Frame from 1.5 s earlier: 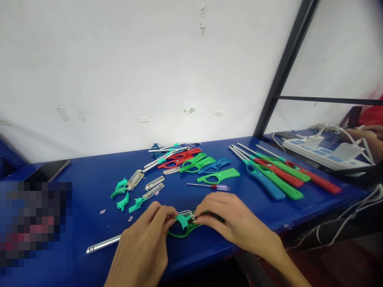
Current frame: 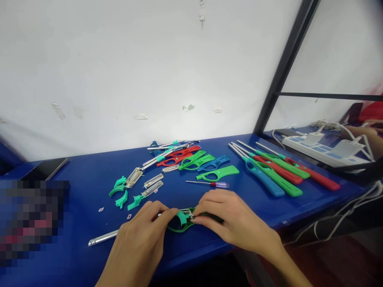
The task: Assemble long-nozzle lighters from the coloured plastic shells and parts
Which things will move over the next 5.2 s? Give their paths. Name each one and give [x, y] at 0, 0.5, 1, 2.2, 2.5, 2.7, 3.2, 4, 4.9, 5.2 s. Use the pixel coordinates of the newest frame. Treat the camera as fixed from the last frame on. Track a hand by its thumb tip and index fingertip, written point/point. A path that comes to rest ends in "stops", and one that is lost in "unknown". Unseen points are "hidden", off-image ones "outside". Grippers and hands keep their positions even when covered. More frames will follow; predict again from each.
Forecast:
long metal nozzle tube: [115, 234] [115, 234] [115, 234] [120, 235] [120, 235] [121, 233] [120, 234] [121, 232] stops
teal plastic trigger: [183, 217] [184, 217] [185, 217] [188, 217] stops
left hand: [159, 216]/[180, 212] [160, 216]/[182, 211] [160, 225]/[181, 214] [166, 225]/[186, 211] [162, 224]/[187, 212] [165, 223]/[188, 213] [163, 221]/[186, 215] [160, 224]/[185, 216] [179, 225]/[187, 224] [178, 224]/[187, 223]
right hand: [193, 221]/[194, 221] [194, 221]/[193, 219] [194, 221]/[195, 222] [193, 218]/[195, 219] [194, 220]/[196, 221] [195, 223]/[195, 222] [197, 219]/[195, 223] [200, 220]/[194, 217] [200, 221]/[196, 211] [199, 222]/[195, 211]

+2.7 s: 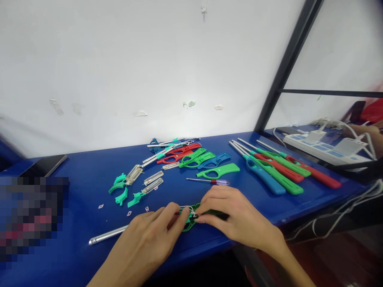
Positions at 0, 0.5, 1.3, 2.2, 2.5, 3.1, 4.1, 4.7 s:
long metal nozzle tube: [120, 230] [119, 232] [121, 229] [125, 230] [123, 229] [127, 228] [129, 236] [129, 235]
left hand: [165, 220]/[189, 210] [163, 219]/[187, 213] [161, 221]/[186, 213] [180, 222]/[187, 221] [178, 221]/[188, 220] [142, 207]/[154, 204] [150, 223]/[156, 227] unknown
right hand: [196, 220]/[195, 219] [197, 216]/[196, 220] [201, 217]/[195, 214] [200, 218]/[196, 208] stops

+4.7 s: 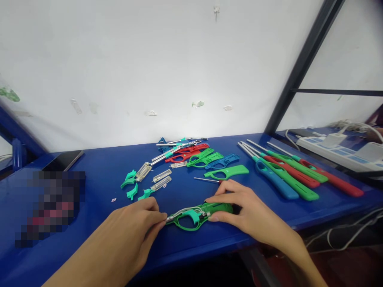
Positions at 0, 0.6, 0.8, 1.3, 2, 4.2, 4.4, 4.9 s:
small screwdriver with purple handle: [217, 181] [217, 181] [217, 181] [217, 181] [217, 181] [192, 198] [191, 199] [189, 199]
right hand: [208, 219]/[202, 204] [208, 220]/[205, 207] [208, 220]/[205, 207] [208, 219]/[203, 205] [200, 207]/[201, 212] [199, 198]/[204, 212] [195, 197]/[204, 210] [187, 202]/[198, 208]

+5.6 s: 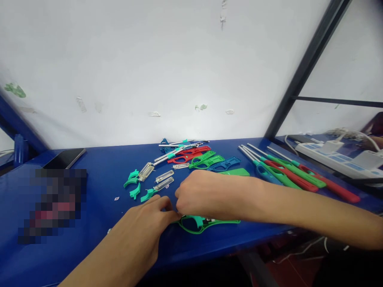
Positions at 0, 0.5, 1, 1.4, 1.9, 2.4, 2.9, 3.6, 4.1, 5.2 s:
green lighter shell half: [208, 222] [208, 222] [208, 222] [208, 222] [208, 222] [209, 213] [210, 215] stops
small screwdriver with purple handle: [191, 200] [191, 200] [193, 200] [193, 199] [193, 200] [223, 184] stops
left hand: [170, 219]/[185, 215] [169, 220]/[186, 216] [166, 218]/[184, 219] [168, 216]/[185, 216] [169, 214]/[185, 217] [182, 209]/[187, 216] stops
right hand: [195, 200]/[201, 215] [189, 213]/[202, 212] [189, 209]/[197, 212] [187, 208]/[189, 211] [194, 204]/[191, 207] [209, 205]/[200, 207] [207, 209]/[203, 211] [206, 211]/[203, 212] [207, 211]/[204, 210] [207, 211]/[198, 212]

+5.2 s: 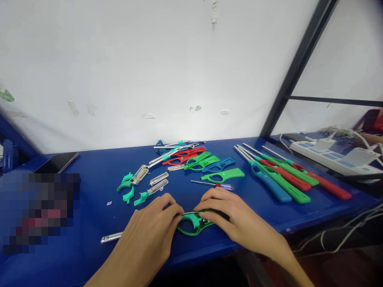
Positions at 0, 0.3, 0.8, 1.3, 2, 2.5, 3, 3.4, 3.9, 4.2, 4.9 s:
clear lighter fuel tank: [158, 187] [158, 187] [158, 187] [158, 187] [158, 187] [158, 187] [158, 187] [158, 187] [155, 189] [156, 186] [189, 197]
small metal valve lever: hidden hidden hidden hidden hidden hidden hidden [153, 209] [153, 208] [153, 208] [166, 199]
left hand: [175, 211]/[183, 221] [175, 212]/[183, 221] [172, 214]/[181, 222] [164, 225]/[184, 230] [167, 215]/[180, 227] [169, 214]/[181, 229] [168, 214]/[181, 215] [135, 193]/[140, 197] [145, 203]/[152, 211] [145, 204]/[150, 211] [166, 193]/[166, 204]
right hand: [201, 213]/[192, 215] [201, 213]/[191, 216] [201, 214]/[194, 218] [205, 210]/[203, 214] [208, 204]/[207, 211] [205, 209]/[202, 213] [206, 207]/[203, 212] [193, 195]/[186, 194] [162, 185]/[160, 187] [160, 182]/[161, 183] [184, 205]/[182, 205]

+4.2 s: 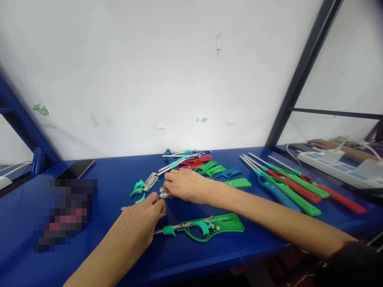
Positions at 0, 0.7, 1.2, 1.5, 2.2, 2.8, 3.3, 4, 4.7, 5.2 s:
clear lighter fuel tank: [166, 193] [200, 203] [206, 222] [206, 222] [206, 220] [204, 217] [206, 214] [231, 208] [229, 212] [229, 212]
small metal valve lever: [163, 214] [178, 205] [188, 212] [187, 212] [189, 212] [191, 216] [195, 214] [217, 208] [215, 214] [216, 214]
left hand: [156, 210]/[160, 218] [178, 199]/[177, 210] [185, 208]/[186, 220] [181, 205]/[184, 219] [173, 208]/[185, 222] [166, 217]/[183, 228] [182, 208]/[193, 219] [206, 213]/[211, 223] [203, 215]/[212, 218] [205, 214]/[212, 219]
right hand: [170, 189]/[171, 190] [196, 211]/[193, 211] [195, 224]/[194, 236] [196, 223]/[195, 236] [197, 221]/[187, 231] [200, 213]/[197, 224] [204, 209]/[201, 222] [225, 204]/[220, 208] [221, 197]/[237, 222] [223, 195]/[235, 221]

